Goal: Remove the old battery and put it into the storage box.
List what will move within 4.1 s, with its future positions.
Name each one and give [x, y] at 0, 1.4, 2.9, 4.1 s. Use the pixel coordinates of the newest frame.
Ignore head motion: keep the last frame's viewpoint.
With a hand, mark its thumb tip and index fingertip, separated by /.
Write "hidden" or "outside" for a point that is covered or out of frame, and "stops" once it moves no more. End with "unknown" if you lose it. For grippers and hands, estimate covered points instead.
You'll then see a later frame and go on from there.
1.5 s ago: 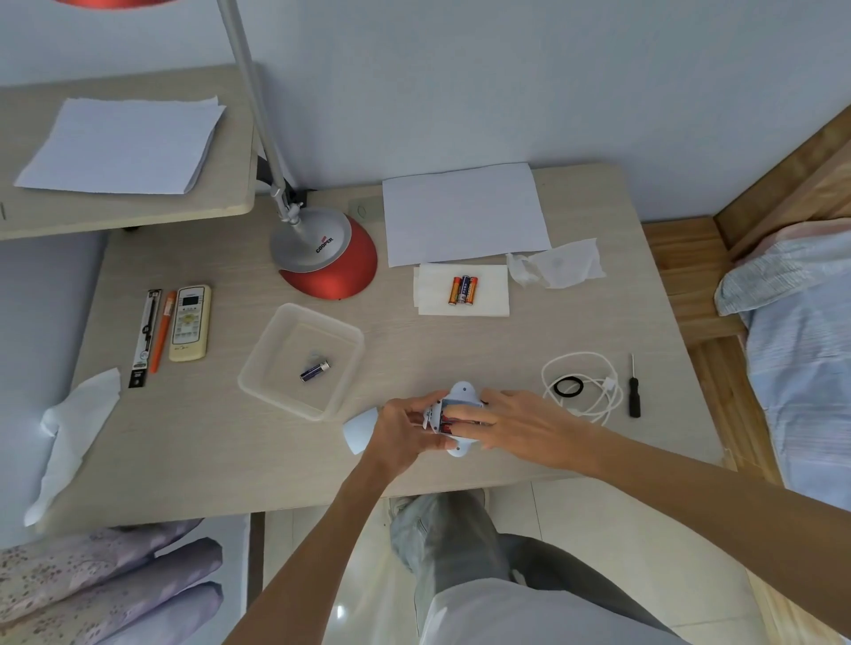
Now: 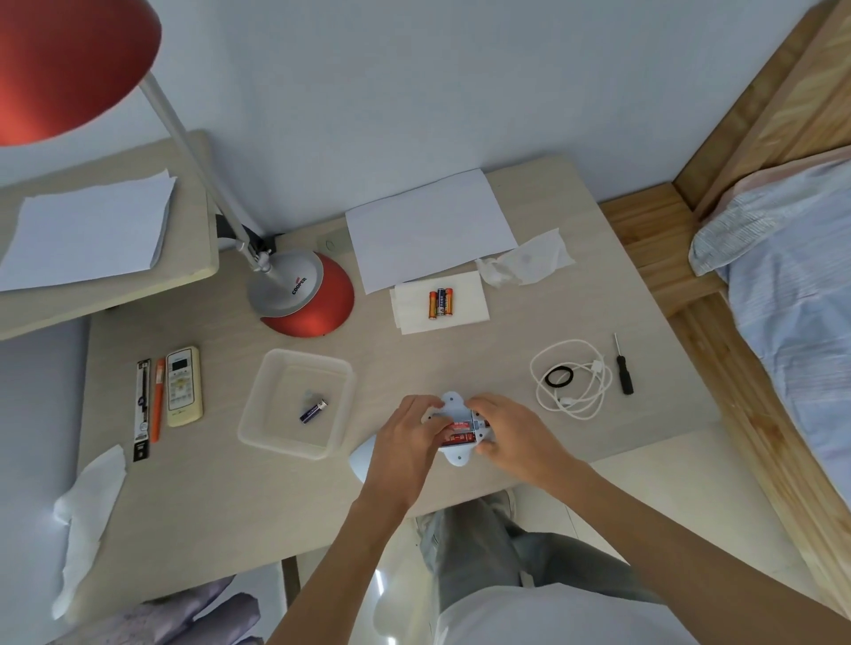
red battery: [459, 427] [322, 415] stops
left hand: [446, 442]/[448, 421] [409, 423]/[407, 404] [438, 465]/[475, 416] [469, 442]/[470, 415]

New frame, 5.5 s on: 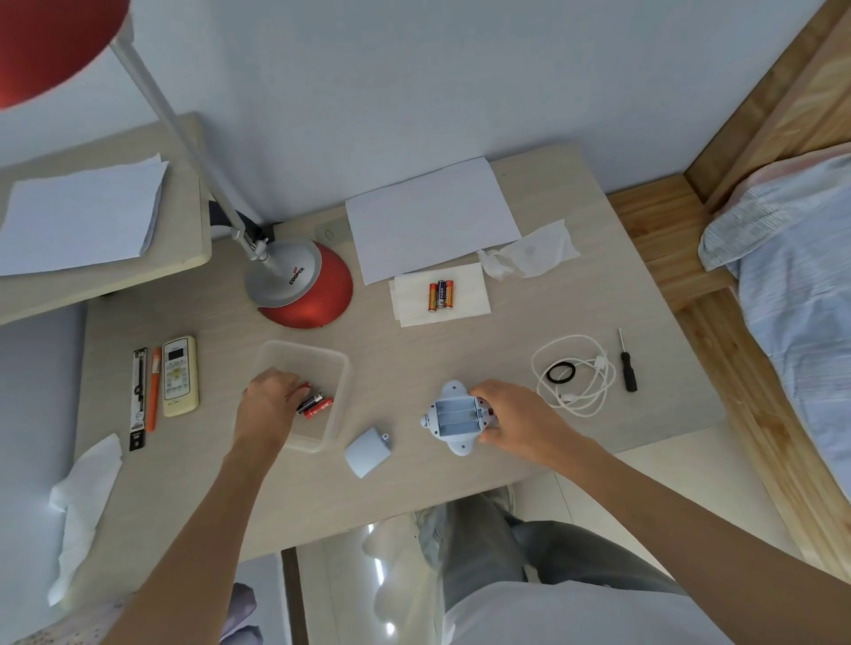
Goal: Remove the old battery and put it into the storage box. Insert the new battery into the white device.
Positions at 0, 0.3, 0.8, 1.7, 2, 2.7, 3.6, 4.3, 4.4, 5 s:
white bear-shaped device: [457, 418] [456, 417] [461, 417] [443, 420] stops
orange battery: [432, 297] [432, 297] [432, 297] [433, 293] [431, 296] [438, 386] [431, 407] stops
left hand: [301, 390]/[298, 392] [376, 409]/[364, 382] [464, 449]/[444, 398] [448, 446]/[418, 408] stops
right hand: [480, 427]/[476, 403] [482, 428]/[477, 402] [481, 429]/[477, 401] [429, 314]/[439, 285] [431, 317]/[434, 285] [448, 386]/[446, 375] [446, 408]/[446, 405] [434, 396]/[438, 391] [439, 355]/[439, 345] [437, 315]/[444, 285]

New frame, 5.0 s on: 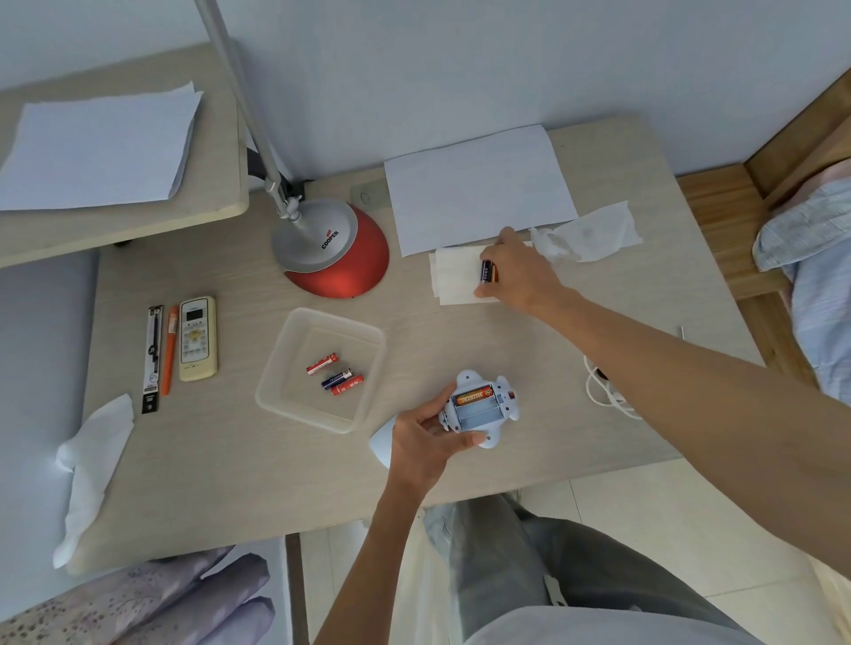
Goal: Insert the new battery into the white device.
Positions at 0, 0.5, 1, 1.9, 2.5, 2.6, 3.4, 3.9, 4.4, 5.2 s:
dark blue battery: [487, 271] [484, 314] [504, 383] [477, 404] stops
orange battery: [496, 273] [496, 273] [496, 273] [496, 273] [496, 273] [496, 273] [496, 273] [486, 282] [492, 348] [481, 422]
right hand: [478, 295]/[487, 263] [476, 326]/[483, 305] [495, 388]/[492, 390] [465, 412]/[457, 410] [466, 407]/[463, 409] [468, 406]/[466, 408] [499, 285]/[511, 266] [492, 283]/[501, 292] [503, 340]/[502, 338] [486, 418]/[485, 411]

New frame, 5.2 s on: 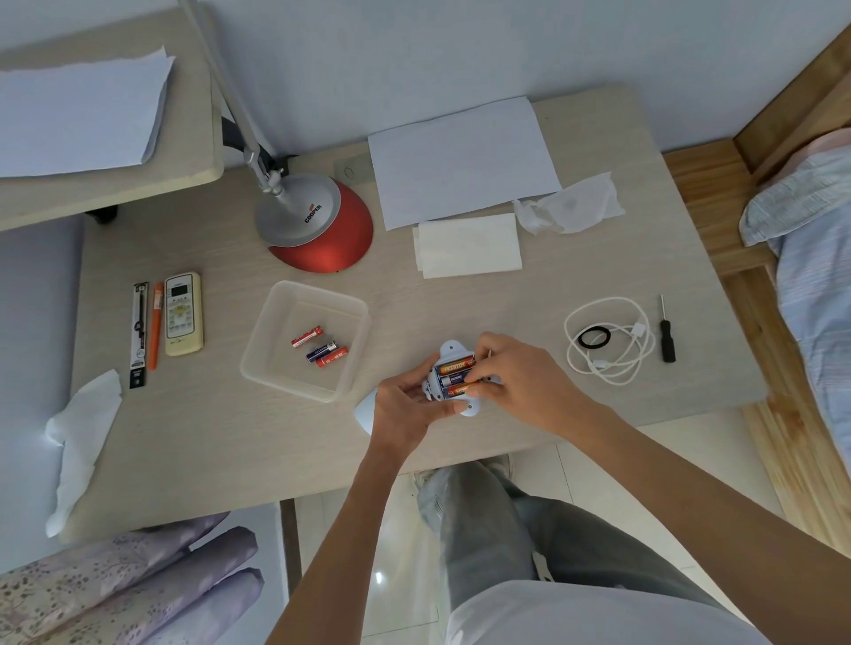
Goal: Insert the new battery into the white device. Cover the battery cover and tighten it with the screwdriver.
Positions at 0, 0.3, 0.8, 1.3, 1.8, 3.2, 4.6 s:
pale blue battery cover: [366, 412] [366, 412] [366, 412] [366, 412] [366, 412] [437, 362] [459, 379]
left hand: [461, 407]/[437, 366] [462, 407]/[438, 365] [462, 407]/[436, 367] [466, 408]/[438, 366] [468, 407]/[441, 366] [449, 380]/[451, 344] [472, 399]/[465, 356]
right hand: [468, 387]/[468, 380] [468, 394]/[468, 378] [471, 383]/[470, 379] [475, 379]/[476, 361] stops

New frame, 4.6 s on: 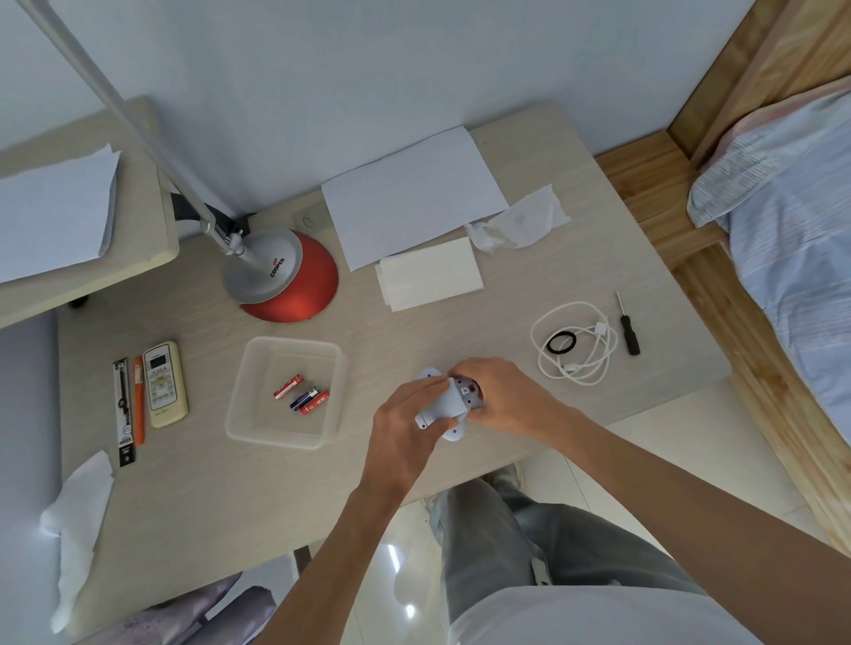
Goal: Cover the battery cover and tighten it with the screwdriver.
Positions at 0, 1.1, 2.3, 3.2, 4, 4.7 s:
small black screwdriver: [628, 327] [628, 327] [628, 327] [618, 320] [536, 359] [496, 380]
left hand: [455, 422]/[442, 381] [459, 419]/[440, 381] [457, 434]/[435, 387] [460, 418]/[438, 375] [468, 414]/[441, 368] [469, 411]/[440, 367]
right hand: [459, 408]/[453, 386] [459, 412]/[452, 384] [455, 396]/[463, 400] [619, 325]/[635, 329] [530, 361]/[529, 360] [500, 376]/[499, 379]

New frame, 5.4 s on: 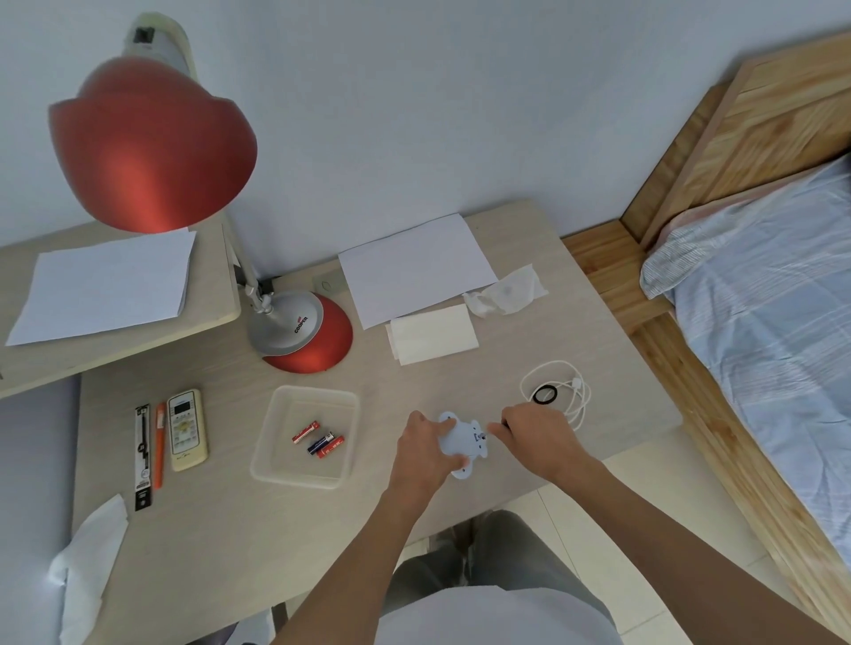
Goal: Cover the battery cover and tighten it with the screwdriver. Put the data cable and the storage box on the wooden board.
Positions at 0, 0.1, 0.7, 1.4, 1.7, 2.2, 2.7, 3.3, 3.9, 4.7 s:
small black screwdriver: [503, 426] [503, 424] [500, 427] [489, 424] [496, 425] [495, 426] [494, 426] [495, 426] [492, 373] [468, 379]
left hand: [471, 452]/[443, 416] [471, 452]/[444, 415] [471, 454]/[444, 417] [468, 453]/[443, 416] [468, 451]/[442, 416] [469, 454]/[442, 416] [468, 454]/[440, 416] [467, 453]/[442, 416] [467, 456]/[443, 422] [455, 471]/[442, 430]
right hand: [492, 419]/[518, 434] [493, 422]/[518, 435] [494, 422]/[521, 434] [490, 422]/[499, 422] [488, 421]/[510, 422] [485, 425]/[510, 429] [487, 426]/[510, 427] [493, 428]/[511, 433] [493, 376]/[498, 378] [470, 381]/[475, 388]

